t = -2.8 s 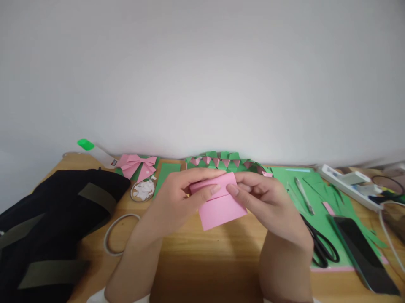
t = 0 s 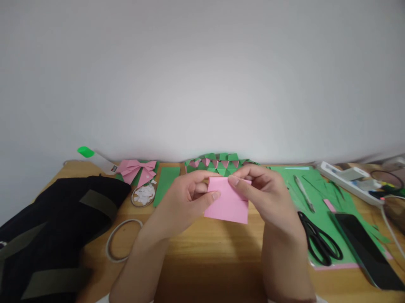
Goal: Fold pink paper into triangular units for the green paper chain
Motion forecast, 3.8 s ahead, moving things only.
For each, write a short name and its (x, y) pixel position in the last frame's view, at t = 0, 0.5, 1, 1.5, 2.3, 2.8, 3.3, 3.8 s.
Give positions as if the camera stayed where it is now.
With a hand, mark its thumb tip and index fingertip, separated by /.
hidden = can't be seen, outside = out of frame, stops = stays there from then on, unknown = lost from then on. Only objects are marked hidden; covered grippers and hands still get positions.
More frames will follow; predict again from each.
pink paper strip: (227, 199) (228, 201) (228, 200) (232, 195) (235, 191) (233, 187) (232, 166) (229, 178)
left hand: (227, 194)/(227, 185) (227, 200)/(221, 197) (224, 195)/(224, 185) (238, 201)/(226, 170) (233, 200)/(230, 170) (229, 194)/(216, 155) (211, 166)/(194, 150) (211, 169)/(200, 158)
right hand: (228, 178)/(233, 185) (224, 185)/(235, 197) (225, 181)/(232, 185) (231, 172)/(240, 186) (232, 168)/(243, 186) (235, 182)/(235, 158) (245, 169)/(244, 159) (251, 189)/(232, 178)

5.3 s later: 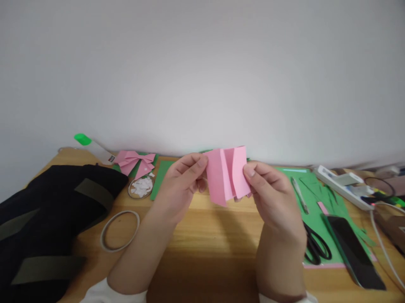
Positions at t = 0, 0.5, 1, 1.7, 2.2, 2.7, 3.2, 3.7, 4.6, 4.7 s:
pink paper strip: (228, 174) (237, 172) (232, 162) (220, 186) (227, 176) stops
left hand: (215, 156)/(207, 171) (208, 157)/(206, 167) (215, 159)/(211, 168) (202, 160)/(210, 158) (217, 190)/(227, 165) (221, 192)/(227, 166) (219, 187)/(225, 165) (220, 184)/(226, 166) stops
right hand: (242, 166)/(238, 181) (243, 167)/(250, 185) (268, 159)/(248, 179) (232, 205)/(233, 213) (232, 186)/(236, 195) (232, 186)/(237, 191) (230, 184)/(236, 192) stops

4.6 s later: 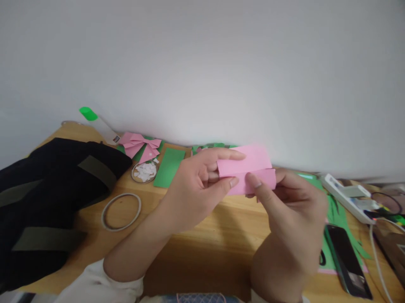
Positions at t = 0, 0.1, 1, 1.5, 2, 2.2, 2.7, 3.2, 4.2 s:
pink paper strip: (246, 170) (246, 170) (242, 165) (243, 167) (245, 170) (244, 169) (242, 169) (239, 173) (226, 155)
left hand: (235, 178)/(247, 160) (234, 178)/(247, 160) (230, 175)/(248, 172) (233, 178)/(249, 173) (235, 178)/(248, 172) (234, 178)/(247, 170) (234, 177)/(248, 172) (239, 175)/(231, 137) (225, 159)/(213, 126)
right hand: (247, 178)/(253, 191) (248, 177)/(253, 190) (243, 173)/(251, 178) (258, 166)/(256, 177) (264, 169)/(263, 178) (267, 168)/(263, 179) (259, 165)/(256, 179) (247, 171)/(252, 187) (230, 174)/(234, 184)

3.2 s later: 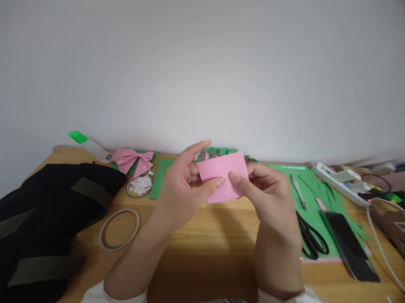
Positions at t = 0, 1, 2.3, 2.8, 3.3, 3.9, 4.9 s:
pink paper strip: (224, 176) (209, 161) (207, 162) (218, 170) (216, 171) (215, 167) (220, 176)
left hand: (223, 178)/(213, 143) (208, 165)/(191, 137) (208, 171)/(189, 136) (213, 171)/(202, 143) (211, 171)/(200, 143) (212, 170)/(200, 146) (211, 166)/(216, 150)
right hand: (230, 173)/(237, 188) (215, 178)/(220, 188) (269, 171)/(248, 175) (215, 184)/(211, 193) (207, 192)/(211, 208) (200, 196)/(205, 215) (239, 171)/(239, 180)

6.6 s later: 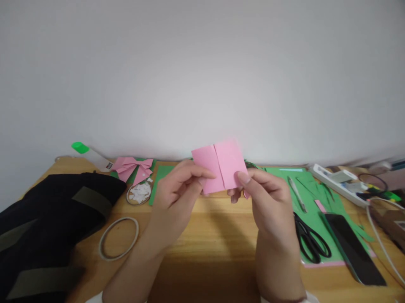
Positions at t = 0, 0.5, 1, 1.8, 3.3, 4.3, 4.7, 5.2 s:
pink paper strip: (220, 167) (223, 169) (225, 168) (233, 194) (227, 195) (226, 197) (227, 191) (226, 195)
left hand: (204, 178)/(216, 182) (220, 199)/(221, 163) (213, 192)/(219, 167) (215, 188)/(221, 184) (212, 185)/(226, 183) (214, 181)/(216, 175) (224, 186)/(229, 186) (223, 188)/(231, 186)
right hand: (235, 174)/(233, 194) (239, 185)/(237, 197) (236, 189)/(235, 199) (229, 191)/(232, 192) (231, 184)/(231, 189) (228, 188)/(229, 190) stops

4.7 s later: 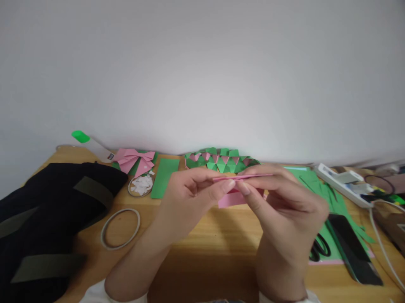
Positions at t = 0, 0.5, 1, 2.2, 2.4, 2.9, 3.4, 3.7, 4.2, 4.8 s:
pink paper strip: (235, 187) (235, 191) (235, 194) (237, 195) (238, 194) (237, 195) (227, 201) (224, 202) (219, 200) (219, 184)
left hand: (233, 182)/(238, 183) (231, 184)/(240, 182) (231, 183)/(240, 183) (218, 168)/(233, 188) (229, 177)/(240, 188) (226, 177)/(235, 185) (226, 181)/(226, 191) (219, 177)/(221, 192) (218, 168)/(217, 179) (230, 180)/(222, 190)
right hand: (238, 183)/(241, 183) (237, 183)/(239, 185) (237, 183)/(240, 186) (239, 180)/(244, 186) (237, 181)/(241, 185) (235, 183)/(247, 169) (233, 189)/(238, 200) (232, 189)/(236, 202) (231, 192)/(236, 206) (236, 184)/(240, 194)

